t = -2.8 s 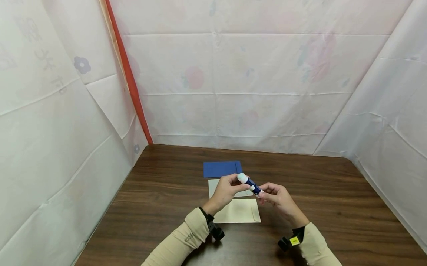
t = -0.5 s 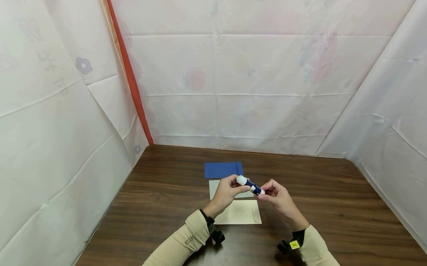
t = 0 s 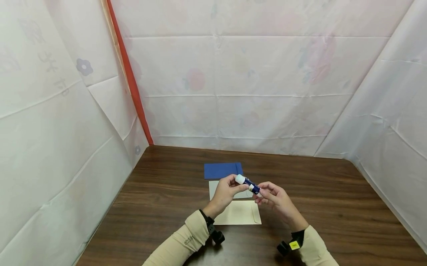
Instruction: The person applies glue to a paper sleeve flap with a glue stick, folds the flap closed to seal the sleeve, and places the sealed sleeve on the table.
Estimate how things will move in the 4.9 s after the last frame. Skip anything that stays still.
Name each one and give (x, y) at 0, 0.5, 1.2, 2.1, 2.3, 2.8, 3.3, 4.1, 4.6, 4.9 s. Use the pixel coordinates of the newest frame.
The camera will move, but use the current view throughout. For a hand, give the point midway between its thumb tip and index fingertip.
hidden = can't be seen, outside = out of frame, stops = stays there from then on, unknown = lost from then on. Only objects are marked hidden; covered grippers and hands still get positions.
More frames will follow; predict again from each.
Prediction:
blue and white glue stick: (250, 185) (251, 186) (250, 186) (250, 186) (250, 186) (250, 185) (251, 186) (254, 185) (257, 183) (261, 180)

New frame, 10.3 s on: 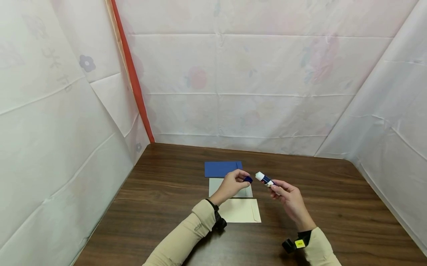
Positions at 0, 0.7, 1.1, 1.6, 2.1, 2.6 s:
blue and white glue stick: (268, 183) (264, 186) (264, 188) stops
right hand: (267, 185) (262, 188) (261, 189) stops

